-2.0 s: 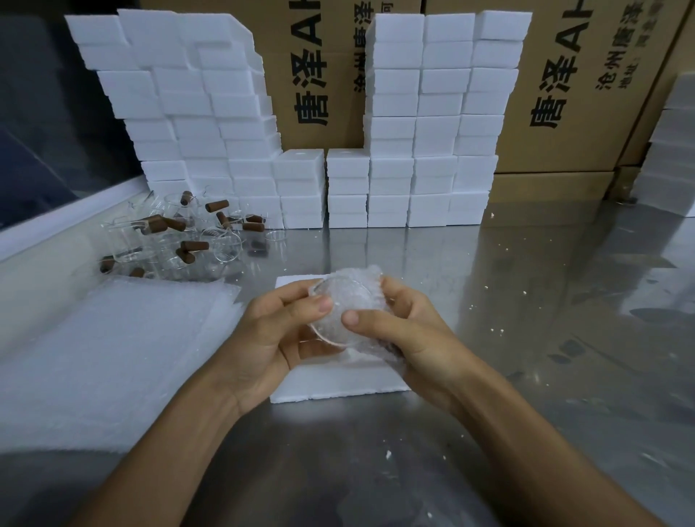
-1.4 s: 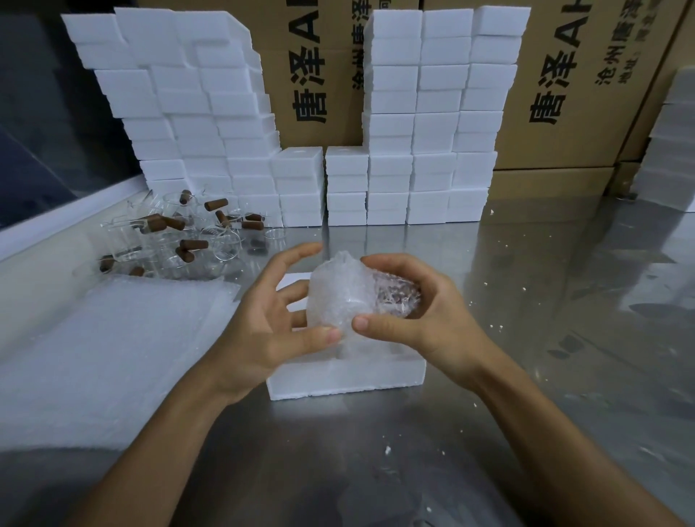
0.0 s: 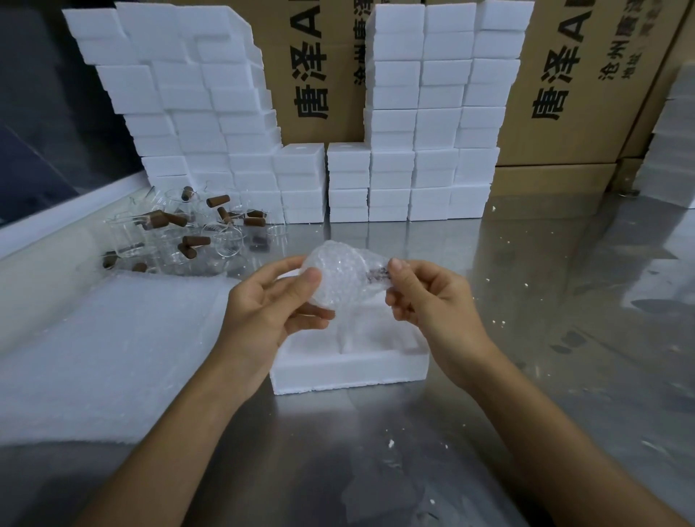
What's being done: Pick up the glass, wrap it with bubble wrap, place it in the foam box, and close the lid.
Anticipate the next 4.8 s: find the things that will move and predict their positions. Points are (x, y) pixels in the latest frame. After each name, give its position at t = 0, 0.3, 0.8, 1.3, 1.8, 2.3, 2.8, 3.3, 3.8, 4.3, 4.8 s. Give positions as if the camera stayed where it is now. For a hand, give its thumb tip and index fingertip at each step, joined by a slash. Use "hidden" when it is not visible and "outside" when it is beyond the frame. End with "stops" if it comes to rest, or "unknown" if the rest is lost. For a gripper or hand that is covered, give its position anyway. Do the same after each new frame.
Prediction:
bubble-wrapped glass with wooden handle: (342, 277) (349, 277) (333, 315) (336, 323) (338, 319) (341, 316) hidden hidden hidden hidden hidden
white foam box base: (350, 353) (350, 353) (350, 353) (350, 353) (350, 353) (350, 353) (350, 353) (350, 353) (348, 369) stops
white foam box lid: (291, 278) (291, 278) (291, 278) (291, 278) (291, 278) (333, 278) (352, 288) (355, 312) (350, 312) stops
left hand: (324, 276)/(313, 259) (324, 296)/(312, 253) (330, 341)/(318, 287) (335, 340)/(322, 306) (342, 339)/(324, 302) (275, 273)/(288, 272) (278, 264)/(283, 259) (301, 292)/(294, 291) (288, 285)/(287, 288) (313, 350)/(302, 283) (316, 361)/(302, 280)
right hand: (392, 262)/(384, 280) (386, 274)/(384, 263) (364, 313)/(364, 292) (377, 320)/(369, 306) (382, 314)/(374, 302) (397, 280)/(403, 257) (431, 266)/(420, 262) (390, 294)/(393, 275) (373, 354)/(390, 281) (380, 359)/(391, 282) (382, 363)/(392, 283)

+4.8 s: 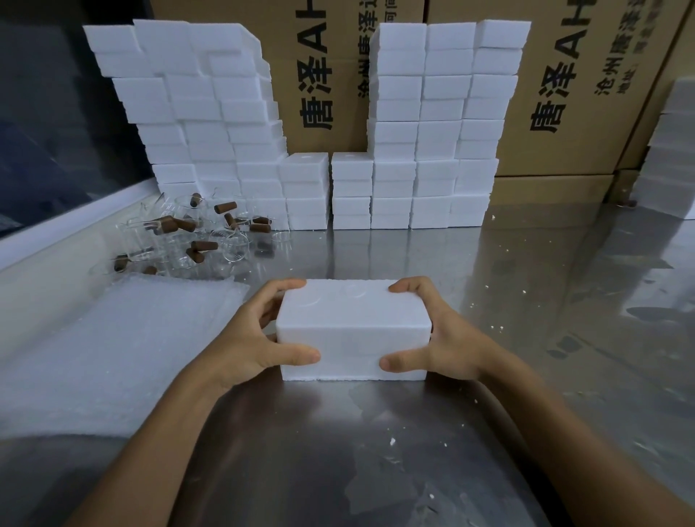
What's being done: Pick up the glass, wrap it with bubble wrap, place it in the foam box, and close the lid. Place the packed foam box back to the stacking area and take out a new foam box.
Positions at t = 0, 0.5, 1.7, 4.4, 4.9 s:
white foam box base: (353, 365) (326, 330) (343, 315) (351, 151) (351, 151)
white foam box lid: (353, 313) (340, 288) (344, 270) (351, 129) (351, 129)
left hand: (321, 361)/(308, 284) (324, 290)/(265, 277) (317, 286)/(322, 280) unknown
right hand: (384, 364)/(394, 288) (350, 343)/(388, 280) (358, 331)/(353, 264) unknown

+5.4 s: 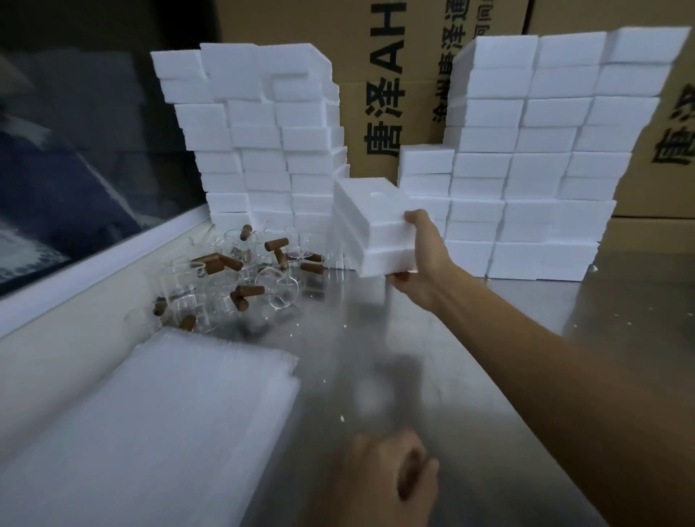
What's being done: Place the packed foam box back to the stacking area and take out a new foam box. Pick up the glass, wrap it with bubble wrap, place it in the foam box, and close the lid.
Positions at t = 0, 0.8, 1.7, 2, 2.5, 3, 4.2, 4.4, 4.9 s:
white foam box base: hidden (458, 490) (397, 488) stops
white foam box lid: hidden (452, 434) (443, 418) (430, 412) (390, 406) stops
glass cup with wooden handle: (276, 289) (276, 289) (276, 289) (276, 289) (276, 289) (276, 289) (369, 314) (399, 368) (413, 382)

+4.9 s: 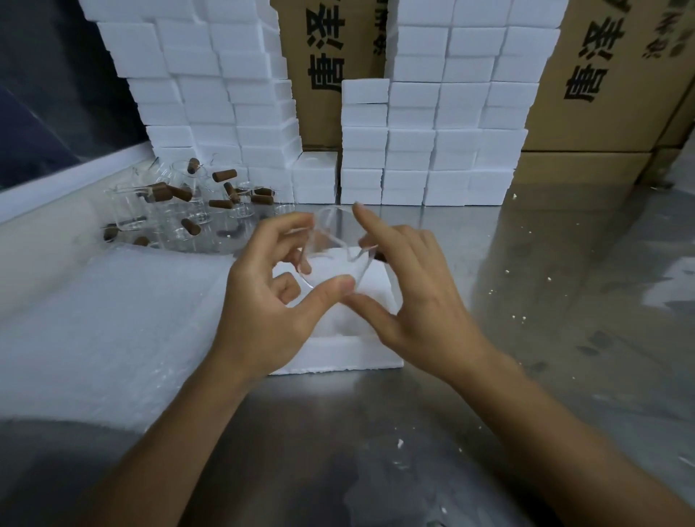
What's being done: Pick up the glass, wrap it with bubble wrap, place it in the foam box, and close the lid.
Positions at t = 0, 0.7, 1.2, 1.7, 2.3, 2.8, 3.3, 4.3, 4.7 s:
glass cup with wooden handle: (335, 248) (357, 249) (374, 240) (393, 239) (402, 229) (399, 229) (352, 248) (375, 243) (368, 260)
bubble wrap sheet: (114, 331) (113, 327) (201, 231) (284, 271) (293, 261) (302, 262) (315, 259) (354, 215) (336, 247)
left hand: (351, 279)/(316, 216) (202, 290)/(182, 298) (210, 246)/(228, 241) (339, 295)/(285, 306) (283, 280)/(274, 283) (285, 256)/(293, 276) (299, 256)/(300, 253) (371, 317)/(403, 286) (237, 224)/(238, 221)
right hand: (344, 289)/(362, 211) (357, 279)/(375, 228) (372, 275)/(395, 240) (363, 275)/(406, 264) (377, 250)/(402, 259) (384, 233)/(387, 257) (376, 224)/(337, 236) (370, 280)/(355, 239) (388, 257)/(357, 235)

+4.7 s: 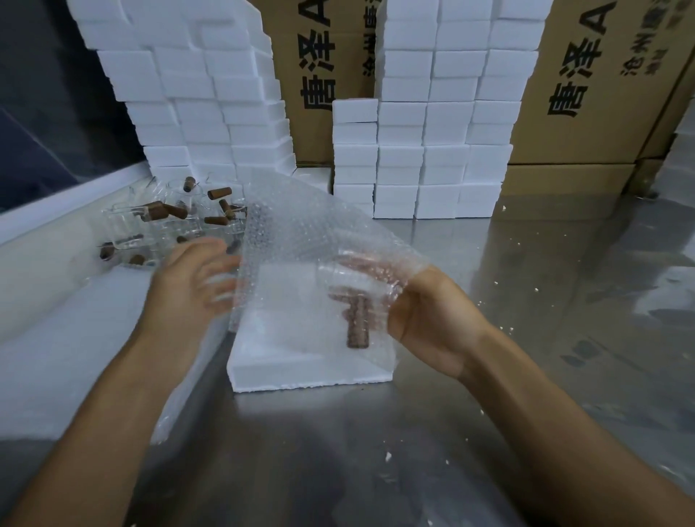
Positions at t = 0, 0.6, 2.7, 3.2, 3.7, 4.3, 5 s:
glass cup with wooden handle: (353, 277) (341, 283) (329, 301) (327, 287) (311, 292) (319, 282) (327, 298)
bubble wrap sheet: (320, 266) (314, 272) (347, 317) (365, 309) (338, 300) (350, 228) (355, 238)
left hand: (228, 243)/(230, 240) (249, 266)/(267, 273) (321, 292)/(293, 236) (334, 286)/(317, 247) (313, 284)/(312, 267) (316, 263)/(301, 240) (334, 277)/(332, 258)
right hand: (372, 273)/(344, 252) (366, 258)/(330, 259) unknown

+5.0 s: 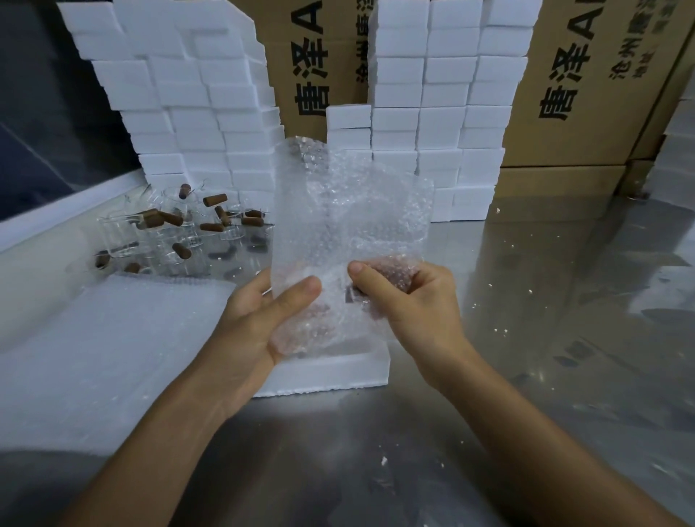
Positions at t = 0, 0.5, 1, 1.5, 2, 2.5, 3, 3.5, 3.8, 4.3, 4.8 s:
glass cup with wooden handle: (320, 304) (321, 308) (315, 310) (313, 308) (332, 302) (335, 313) (344, 292) (324, 313) (306, 309) (302, 318) (335, 295)
bubble wrap sheet: (347, 244) (339, 261) (318, 285) (313, 296) (326, 306) (335, 327) (344, 295) (324, 302) (305, 306) (300, 316) (337, 293)
left hand: (327, 283)/(325, 264) (290, 265)/(309, 260) (275, 257)/(296, 247) (282, 259)/(299, 245) (285, 289)/(277, 265) (322, 311)/(330, 311) (335, 295)/(328, 276) (364, 335)/(341, 294) (341, 334)/(323, 290) (322, 295)/(318, 280) (288, 277)/(333, 272)
right hand: (354, 268)/(351, 276) (361, 259)/(371, 259) (366, 265)/(349, 293) (348, 266)/(360, 309) (363, 257)/(378, 303) (351, 268)/(362, 307) (388, 237)/(389, 277) (328, 299)/(318, 295) (296, 309)/(339, 348) (286, 361)/(292, 276) (328, 327)/(318, 289)

